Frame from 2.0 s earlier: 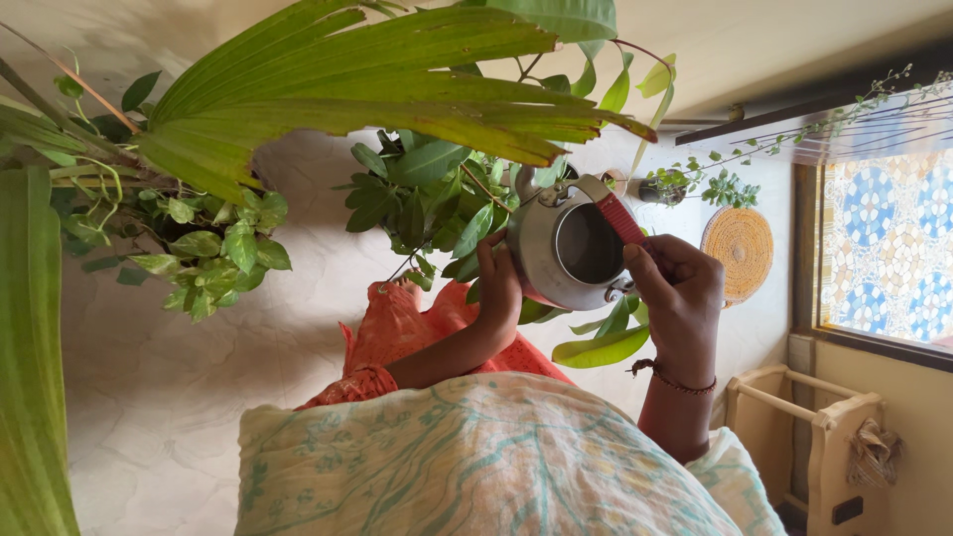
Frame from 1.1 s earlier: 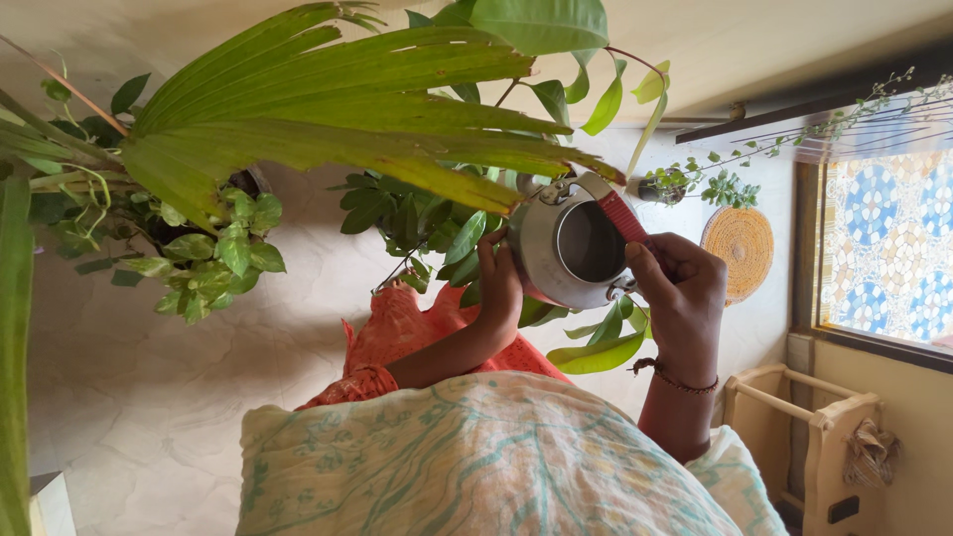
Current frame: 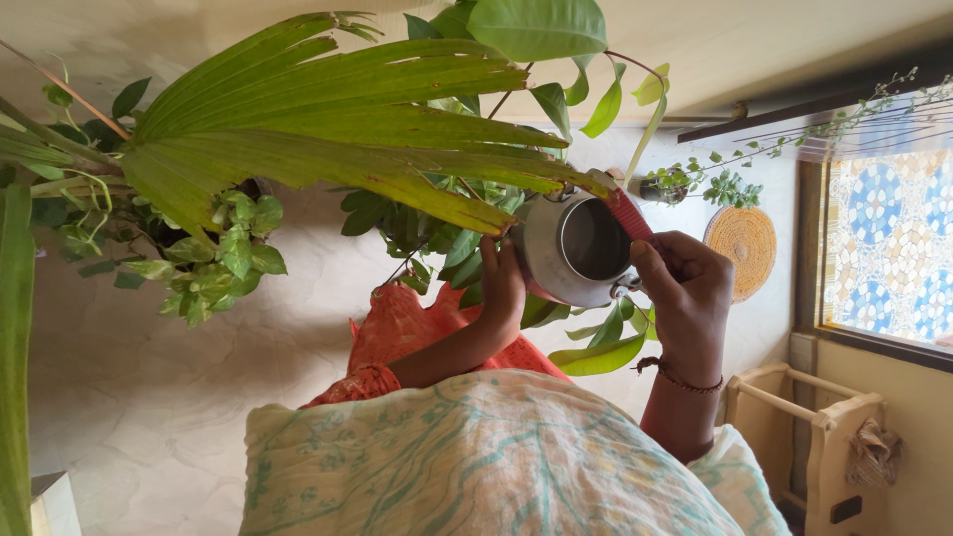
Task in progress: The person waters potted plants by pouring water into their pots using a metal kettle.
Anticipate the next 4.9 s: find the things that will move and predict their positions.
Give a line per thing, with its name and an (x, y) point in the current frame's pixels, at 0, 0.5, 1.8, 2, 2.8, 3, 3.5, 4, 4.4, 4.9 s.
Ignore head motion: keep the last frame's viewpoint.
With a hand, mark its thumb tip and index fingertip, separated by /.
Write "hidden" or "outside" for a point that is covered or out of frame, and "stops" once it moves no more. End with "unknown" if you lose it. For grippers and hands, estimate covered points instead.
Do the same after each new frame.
metal kettle with red handle: (578, 241) (577, 244) (555, 246) (557, 231) (572, 201) (573, 201) (570, 216) (565, 244) (551, 268) (547, 289)
left hand: (505, 241)/(504, 225) (505, 246)/(511, 228) (489, 250)/(494, 232) (489, 239)/(494, 221) (500, 217)/(500, 198) (502, 217)/(501, 200) (500, 233)/(500, 214) (494, 254)/(498, 236) (482, 273)/(486, 255) (478, 280)/(487, 264)
right hand: (639, 248)/(637, 251) (638, 252)/(635, 253) (605, 258)/(606, 259) (608, 238)/(609, 240) (632, 201)/(632, 197) (634, 204)/(634, 202) (631, 219)/(629, 210) (621, 250)/(619, 250) (601, 284)/(600, 284) (599, 313)/(600, 307)

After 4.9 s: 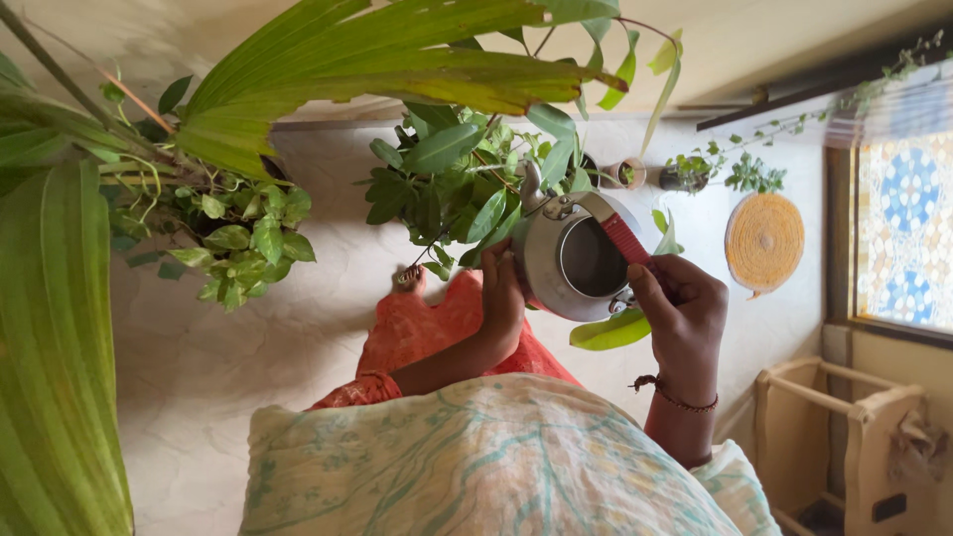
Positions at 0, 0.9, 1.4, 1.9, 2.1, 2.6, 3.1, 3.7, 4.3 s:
metal kettle with red handle: (578, 256) (606, 270) (619, 266) (626, 264) (626, 264) (639, 243) (634, 218) (610, 189) (596, 167)
left hand: (506, 254)/(514, 239) (533, 262)/(539, 251) (544, 259)/(550, 249) (551, 258)/(555, 248) (551, 257)/(557, 248) (561, 235)/(568, 227) (557, 222)/(563, 210) (533, 205)/(535, 191) (520, 190)/(522, 175)
right hand: (635, 271)/(635, 267) (663, 288)/(663, 292) (678, 279)/(676, 281) (687, 278)/(682, 280) (686, 275)/(683, 279) (701, 257)/(696, 260) (701, 227)/(698, 229) (673, 185)/(671, 185) (659, 159)/(658, 159)

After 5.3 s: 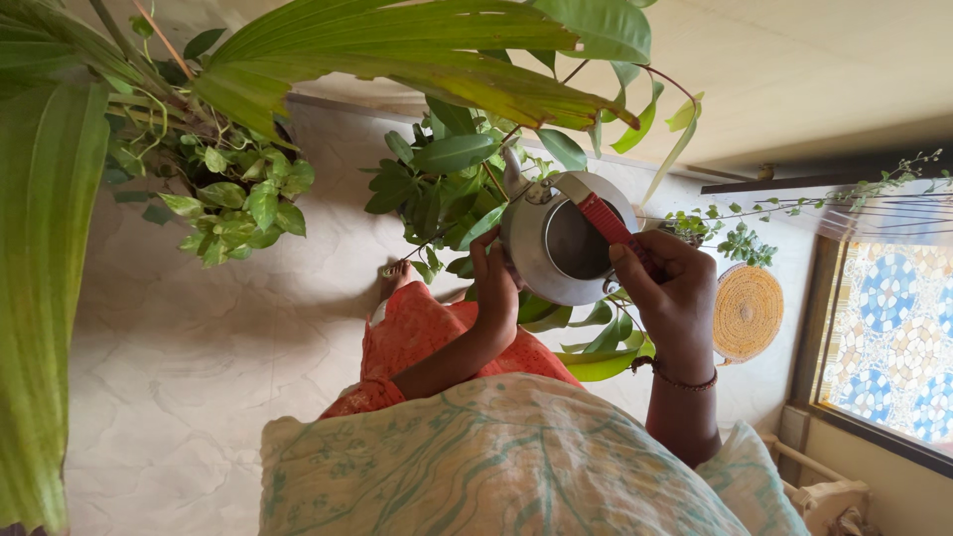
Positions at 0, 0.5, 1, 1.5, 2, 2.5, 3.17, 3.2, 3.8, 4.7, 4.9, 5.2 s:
metal kettle with red handle: (567, 238) (565, 247) (560, 254) (559, 259) (556, 261) (547, 263) (578, 287) (580, 290) (606, 318) (607, 309) (611, 306) (612, 298)
left hand: (495, 244)/(503, 231) (494, 251)/(501, 236) (491, 256)/(499, 243) (491, 260)/(498, 245) (487, 262)/(495, 249) (479, 257)/(488, 244) (510, 276)/(517, 263) (512, 277)/(520, 264) (539, 298)/(546, 288) (539, 290)/(547, 280) (540, 287)/(550, 278) (541, 282)/(549, 271)
right hand: (615, 252)/(618, 250) (615, 265)/(618, 263) (603, 274)/(603, 271) (601, 276)/(602, 274) (599, 278)/(600, 278) (588, 281)/(589, 279) (626, 313)/(626, 315) (629, 314)/(628, 317) (657, 341)/(655, 344) (659, 330)/(657, 339) (662, 326)/(660, 330) (665, 320)/(661, 322)

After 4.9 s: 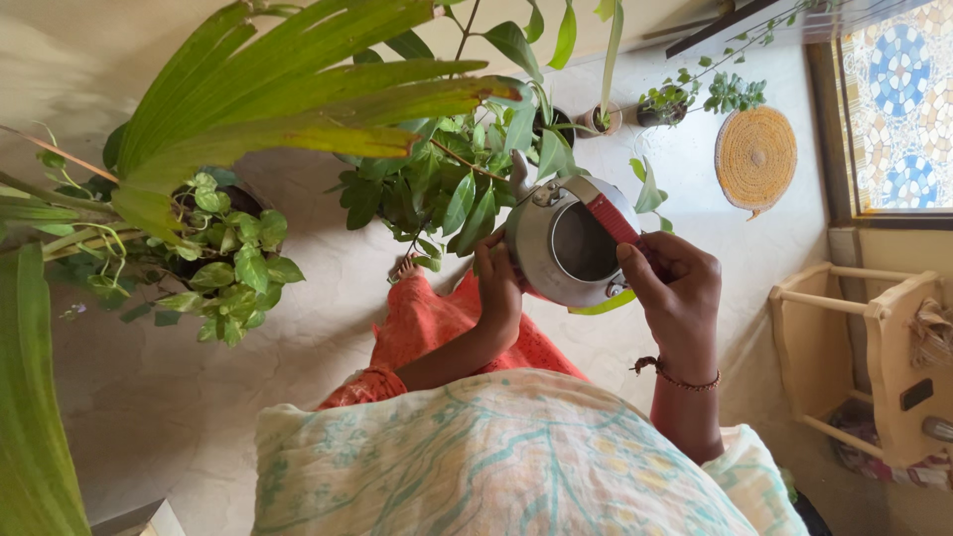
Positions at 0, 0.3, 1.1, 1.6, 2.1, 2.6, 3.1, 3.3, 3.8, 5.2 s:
metal kettle with red handle: (572, 241) (570, 233) (542, 220) (523, 205) (495, 202) (465, 194) (448, 189) (448, 186) (489, 194) (526, 230)
left hand: (499, 245)/(507, 230) (498, 240)/(503, 224) (474, 233)/(480, 217) (457, 223)/(463, 206) (434, 224)/(439, 206) (406, 219)/(412, 202) (394, 218)/(398, 198) (394, 216)/(396, 195) (428, 217)/(433, 196) (463, 241)/(469, 225)
right hand: (623, 251)/(624, 254) (624, 244)/(622, 245) (593, 229)/(595, 233) (569, 211)/(573, 212) (537, 203)/(540, 202) (500, 190)/(507, 187) (482, 188)/(490, 182) (480, 185)/(488, 179) (535, 199)/(541, 194) (573, 238)/(575, 236)

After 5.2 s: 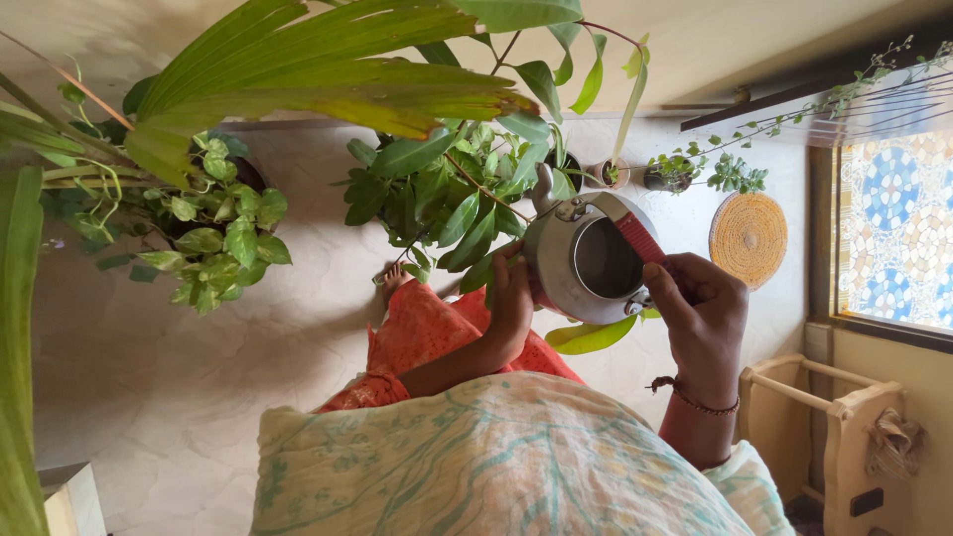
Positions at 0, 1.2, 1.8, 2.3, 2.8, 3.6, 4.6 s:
metal kettle with red handle: (591, 258) (546, 256) (534, 280) (559, 290) (583, 320) (517, 318) (360, 261)
left hand: (520, 260)/(525, 246) (481, 260)/(487, 244) (472, 274)/(478, 259) (492, 280)/(494, 264) (513, 303)/(513, 292) (455, 305)/(463, 315) (288, 277)/(370, 259)
right hand: (651, 271)/(650, 270) (593, 272)/(596, 273) (575, 301)/(580, 299) (609, 322)/(611, 317) (640, 340)/(636, 340) (560, 331)/(556, 332) (417, 278)/(427, 228)

